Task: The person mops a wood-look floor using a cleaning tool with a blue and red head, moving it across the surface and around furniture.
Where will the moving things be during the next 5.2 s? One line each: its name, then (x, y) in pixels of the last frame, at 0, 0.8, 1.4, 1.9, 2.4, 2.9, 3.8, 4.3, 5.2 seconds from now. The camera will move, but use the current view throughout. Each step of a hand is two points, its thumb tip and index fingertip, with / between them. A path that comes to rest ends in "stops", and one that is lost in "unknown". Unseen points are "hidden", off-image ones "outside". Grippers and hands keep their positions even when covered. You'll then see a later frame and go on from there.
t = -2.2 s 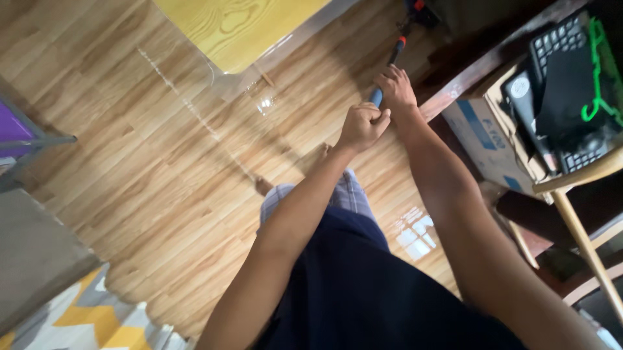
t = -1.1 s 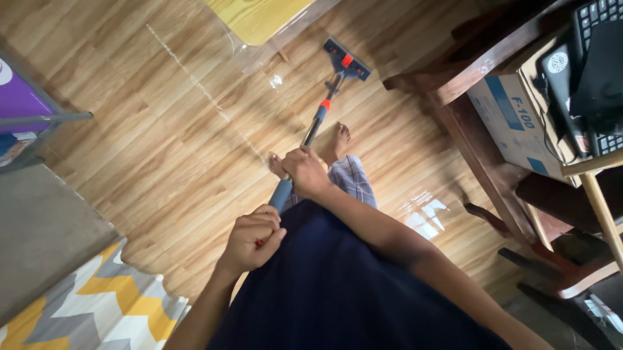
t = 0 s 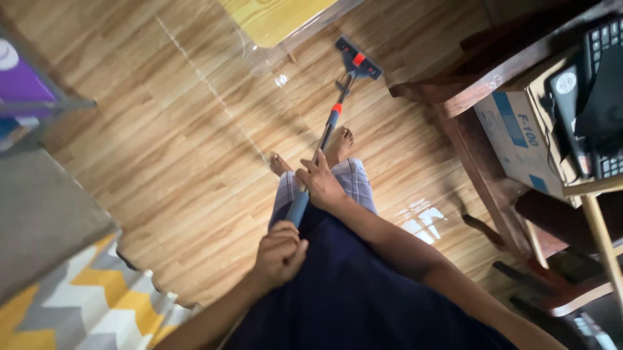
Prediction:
blue and red sponge mop: (330, 126) (388, 5) (370, 64) (328, 104) (380, 72) (266, 123) (210, 151) (164, 99) (142, 87)
left hand: (311, 233)/(291, 251) (396, 45)/(385, 62) (379, 162)/(370, 168) (317, 205)/(300, 213) (358, 158)/(345, 165) (165, 185)/(190, 193) (78, 123)/(98, 139) (9, 5)/(36, 40) (33, 3)/(45, 18)
right hand: (307, 179)/(302, 172) (386, 63)/(396, 27) (361, 93)/(357, 78) (312, 148)/(314, 142) (353, 117)/(358, 114) (275, 124)/(284, 123) (237, 139)/(243, 147) (196, 106)/(204, 107) (170, 101)/(176, 100)

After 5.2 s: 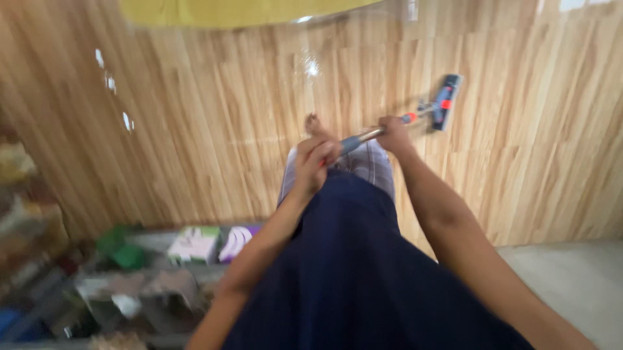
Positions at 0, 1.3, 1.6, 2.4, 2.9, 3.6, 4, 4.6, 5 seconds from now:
blue and red sponge mop: (376, 132) (339, 208) (302, 202) (167, 137) (163, 127) (97, 147) (183, 197) (187, 194) outside
left hand: (322, 147)/(328, 151) (345, 296)/(332, 305) (265, 307)/(261, 306) (38, 201)/(57, 201) outside/(34, 145) outside (58, 261)/(79, 253) (97, 205)/(100, 215) outside
right hand: (370, 131)/(372, 126) (320, 169)/(321, 164) (290, 170)/(292, 166) (194, 133)/(197, 124) (204, 125)/(207, 124) (140, 127)/(146, 127) (216, 176)/(222, 171) (212, 185)/(231, 180) (8, 95)/(18, 90)

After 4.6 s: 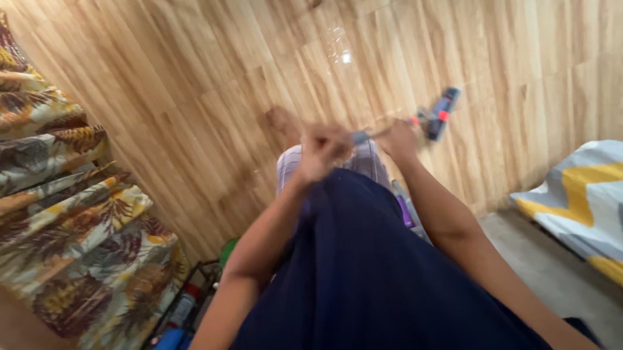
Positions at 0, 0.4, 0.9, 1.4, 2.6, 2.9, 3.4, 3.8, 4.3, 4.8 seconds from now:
blue and red sponge mop: (382, 133) (169, 62) (106, 31) outside outside outside outside outside outside outside
left hand: (344, 135)/(343, 150) (71, 95)/(92, 115) outside outside outside outside outside outside outside outside
right hand: (373, 137)/(389, 128) (204, 69)/(208, 64) (175, 44)/(166, 28) outside outside outside outside outside outside outside

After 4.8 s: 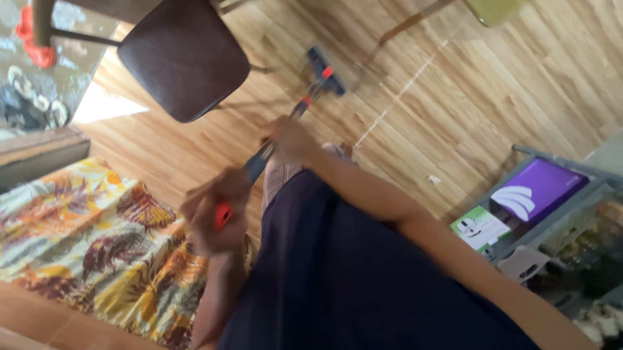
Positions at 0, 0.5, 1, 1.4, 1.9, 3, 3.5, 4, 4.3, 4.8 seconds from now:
blue and red sponge mop: (296, 114) (425, 139) (345, 182) (416, 190) (363, 190) (243, 208) (246, 247) (380, 252) (264, 270) (349, 267)
left hand: (216, 199)/(239, 199) (368, 222)/(367, 221) (340, 238)/(341, 225) (365, 263)/(372, 256) (298, 245)/(297, 240) (172, 250)/(173, 253) (169, 318)/(187, 306) (331, 276)/(323, 281) (196, 344)/(212, 331) (285, 289)/(284, 286)
right hand: (268, 152)/(268, 145) (375, 159)/(379, 158) (324, 176)/(326, 169) (363, 195)/(369, 193) (326, 194)/(335, 191) (242, 204)/(249, 194) (246, 227)/(251, 224) (353, 235)/(358, 236) (257, 245)/(261, 241) (319, 246)/(320, 245)

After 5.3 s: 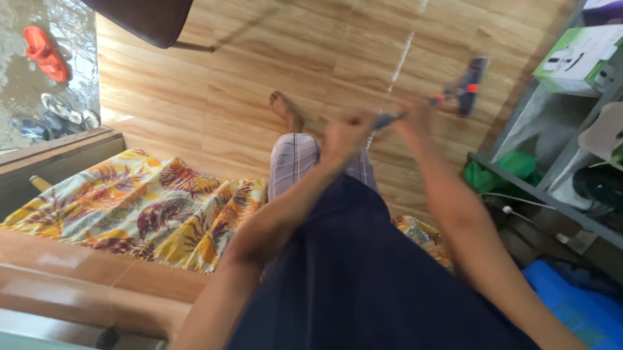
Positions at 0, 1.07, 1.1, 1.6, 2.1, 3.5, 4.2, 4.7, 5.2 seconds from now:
blue and red sponge mop: (424, 105) (261, 67) (247, 71) (209, 39) (177, 84) outside (42, 173) (31, 186) outside
left hand: (374, 114)/(370, 125) (204, 154)/(213, 165) (184, 163)/(193, 181) (188, 106)/(178, 133) (107, 191)/(107, 209) outside outside outside outside
right hand: (389, 115)/(397, 107) (256, 96)/(268, 102) (245, 101)/(257, 108) (242, 53)/(243, 49) (217, 118)/(214, 115) (26, 143)/(35, 141) (116, 164)/(121, 159) (79, 155)/(87, 160) outside

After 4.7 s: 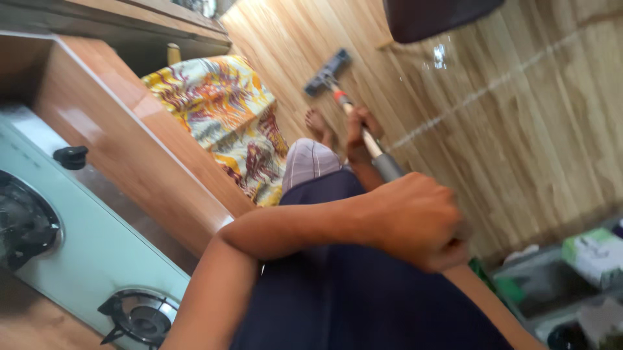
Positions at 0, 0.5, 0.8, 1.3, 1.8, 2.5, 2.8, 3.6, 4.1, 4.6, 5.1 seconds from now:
blue and red sponge mop: (368, 138) (319, 86) (331, 67) (272, 93) (203, 2) (261, 9) outside outside outside outside outside
left hand: (445, 244)/(435, 235) (303, 71)/(296, 37) (317, 76)/(318, 59) (303, 94)/(301, 104) outside/(242, 15) (306, 24)/(304, 38) outside/(291, 10) outside outside outside outside
right hand: (354, 109)/(352, 116) (291, 72)/(297, 80) (285, 71)/(295, 77) (219, 28)/(225, 38) (129, 0)/outside outside outside outside outside outside outside

